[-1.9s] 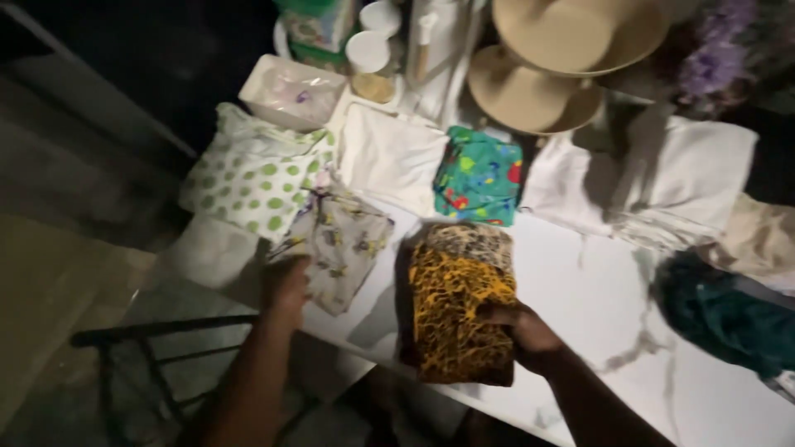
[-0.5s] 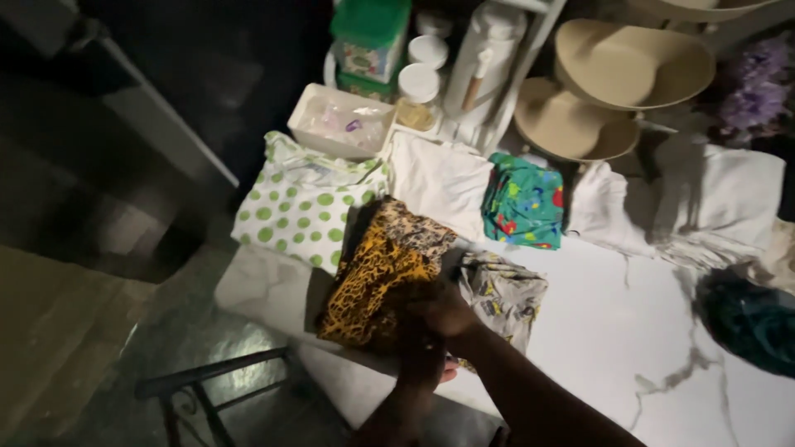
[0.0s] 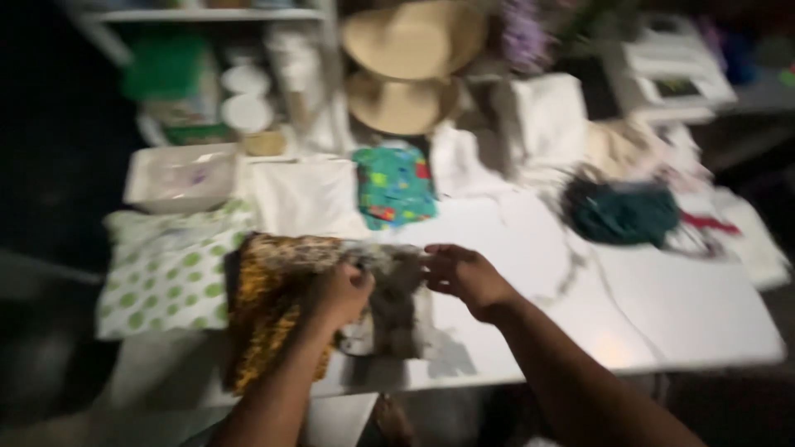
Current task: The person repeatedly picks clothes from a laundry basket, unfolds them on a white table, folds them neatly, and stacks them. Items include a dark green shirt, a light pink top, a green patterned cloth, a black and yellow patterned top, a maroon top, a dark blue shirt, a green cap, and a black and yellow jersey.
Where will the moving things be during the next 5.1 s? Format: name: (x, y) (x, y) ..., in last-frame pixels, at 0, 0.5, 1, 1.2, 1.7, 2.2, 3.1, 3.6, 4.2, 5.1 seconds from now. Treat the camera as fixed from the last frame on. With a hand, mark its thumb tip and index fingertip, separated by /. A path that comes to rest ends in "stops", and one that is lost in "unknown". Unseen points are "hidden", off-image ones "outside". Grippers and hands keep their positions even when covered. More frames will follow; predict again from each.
grey garment with yellow print: (388, 300) (612, 316) stops
maroon bra top: hidden outside outside outside outside outside outside (703, 143) (616, 128) (607, 132)
left hand: (372, 277)/(357, 293) (583, 313)/(575, 313) outside outside outside outside outside (751, 84)/(723, 102) (623, 115)/(618, 110) outside
right hand: (435, 265)/(427, 253) (704, 333)/(692, 324) outside outside outside outside outside (725, 148)/(706, 139) (638, 132)/(635, 154) outside

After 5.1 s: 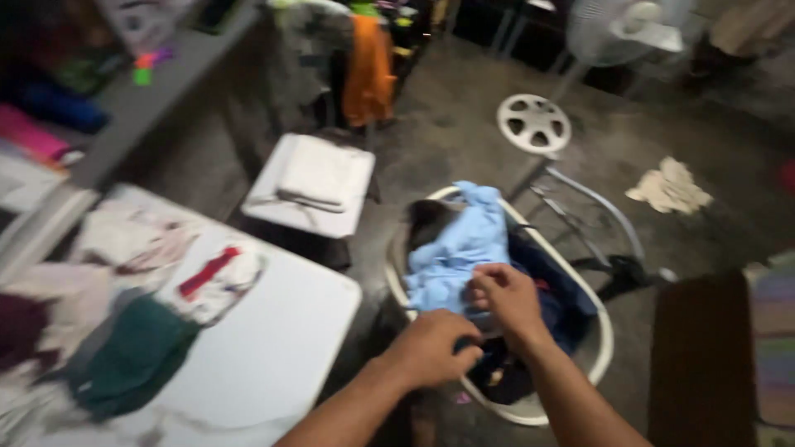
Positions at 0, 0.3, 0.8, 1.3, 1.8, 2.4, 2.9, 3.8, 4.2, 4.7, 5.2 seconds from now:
navy blue shorts: (553, 292) (553, 292) (540, 279) (587, 301) (530, 329) outside outside outside outside outside outside
light blue shirt: (457, 252) (457, 252) (458, 234) stops
left hand: (472, 352)/(473, 345) (477, 340)/(491, 293) (440, 312)/(461, 260) (560, 310)/(533, 259) (469, 238)/(478, 252) outside outside outside outside outside outside
right hand: (473, 278)/(472, 276) (521, 330)/(525, 299) (543, 299)/(538, 293) (577, 310)/(556, 299) (508, 244)/(510, 226) (177, 392)/(134, 367) outside outside (269, 415)/(282, 399) outside outside

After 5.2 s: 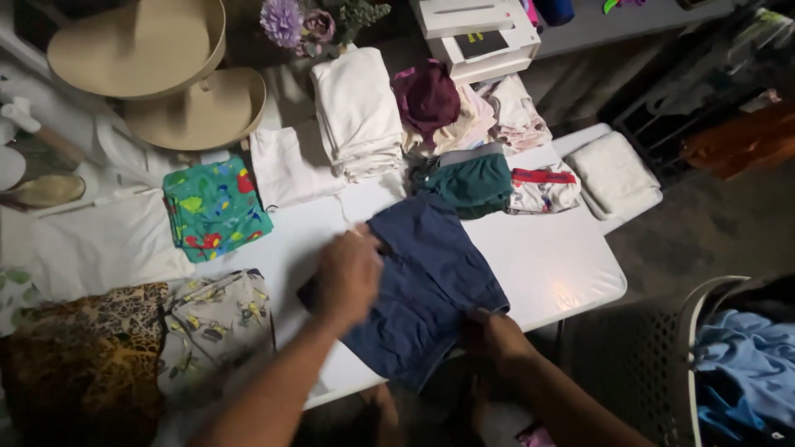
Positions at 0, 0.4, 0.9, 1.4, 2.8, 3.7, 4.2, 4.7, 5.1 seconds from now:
navy blue shorts: (416, 288) (418, 296) (390, 303) (349, 313) (363, 276) (311, 305) (128, 343) (74, 355) (97, 346)
left hand: (370, 254)/(372, 243) (404, 326)/(379, 270) (403, 351)/(391, 315) (372, 353)/(354, 329) (393, 319)/(373, 257) (359, 321)/(324, 318) (224, 347)/(187, 331) (184, 350)/(144, 333) (199, 349)/(142, 330)
right hand: (465, 323)/(465, 334) (486, 315)/(513, 325) (456, 308)/(449, 283) (432, 352)/(393, 338) (432, 273)/(458, 250) (369, 292)/(360, 244) (220, 308)/(230, 297) (210, 307)/(201, 284) (198, 300)/(212, 270)

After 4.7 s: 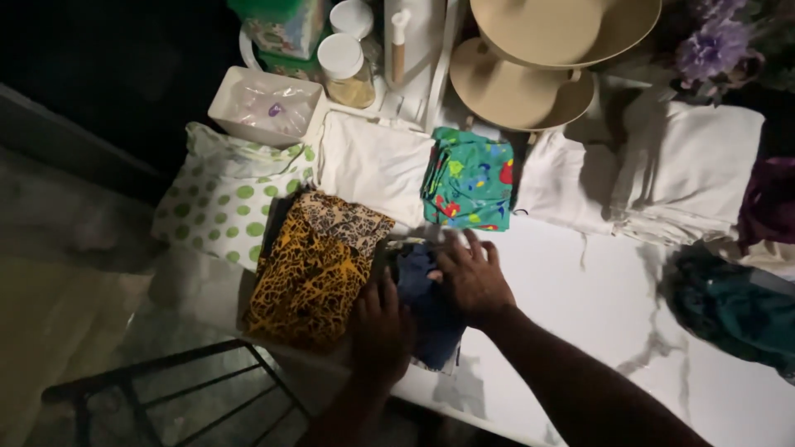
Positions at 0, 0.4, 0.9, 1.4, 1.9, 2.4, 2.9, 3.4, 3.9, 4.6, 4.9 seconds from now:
navy blue shorts: (425, 302) (434, 303) (527, 353) stops
green cap-shaped garment: hidden hidden hidden outside outside outside hidden outside outside (765, 201) (794, 199)
left hand: (406, 305)/(386, 269) (410, 309)/(382, 264) (656, 394)/(672, 352) outside outside outside unknown
right hand: (433, 276)/(434, 249) (443, 270)/(457, 246) (742, 426)/(740, 403) outside outside outside unknown

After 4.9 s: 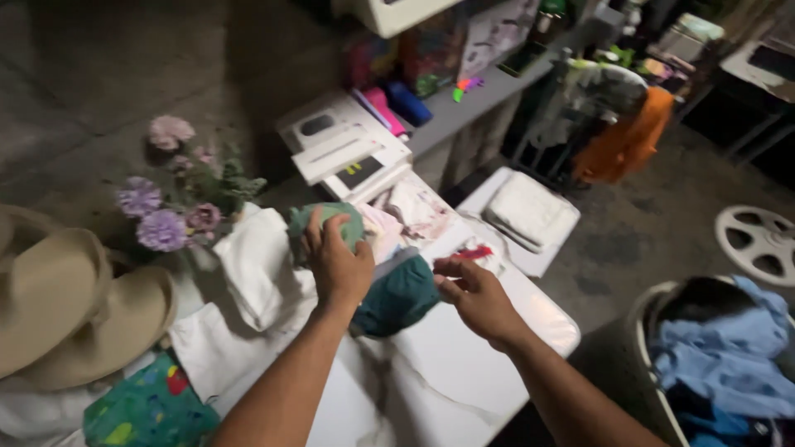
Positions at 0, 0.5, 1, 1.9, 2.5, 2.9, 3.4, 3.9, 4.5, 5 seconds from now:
black and yellow jersey: outside outside outside outside outside outside (526, 404) (398, 443) (382, 418) (382, 418)
light blue shirt: (727, 354) (727, 354) (727, 354) (742, 326) (746, 338) (746, 338) (746, 338) hidden hidden hidden
left hand: (358, 246)/(347, 220) (626, 369)/(646, 368) (715, 440)/(721, 369) (685, 372)/(692, 338) (719, 407)/(728, 354) outside (467, 415)/(460, 369) outside outside outside
right hand: (437, 278)/(437, 264) (670, 358)/(666, 350) outside outside outside outside (649, 343)/(633, 346) outside/(331, 419) outside outside

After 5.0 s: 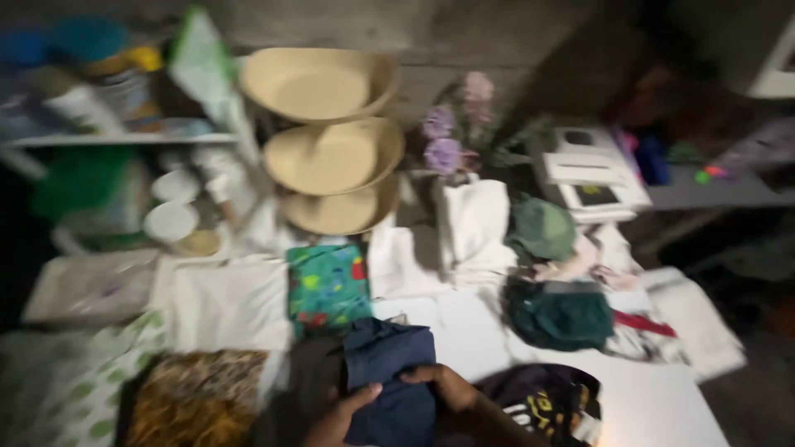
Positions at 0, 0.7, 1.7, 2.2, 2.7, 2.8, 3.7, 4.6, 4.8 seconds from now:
orange leopard-print garment: (196, 404) (196, 404) (196, 404) outside (182, 446) outside (201, 446) outside outside
grey garment with yellow print: (414, 392) (572, 431) hidden hidden hidden hidden hidden outside hidden
navy blue shorts: (389, 379) (571, 366) (312, 413) (310, 417) stops
white top with green polka dots: (87, 385) (87, 385) (87, 385) (87, 385) (87, 385) (87, 385) (33, 403) (5, 411) (5, 411)
left hand: (376, 406)/(374, 378) (542, 356)/(523, 339) (267, 422)/(231, 411) outside outside outside (26, 439)/(49, 419) (125, 425)/(121, 429) (268, 426)/(241, 411)
right hand: (404, 381)/(388, 382) (567, 366)/(541, 365) (352, 400)/(365, 370) outside outside outside outside/(180, 417) (187, 423)/(201, 401) (298, 348)/(309, 335)

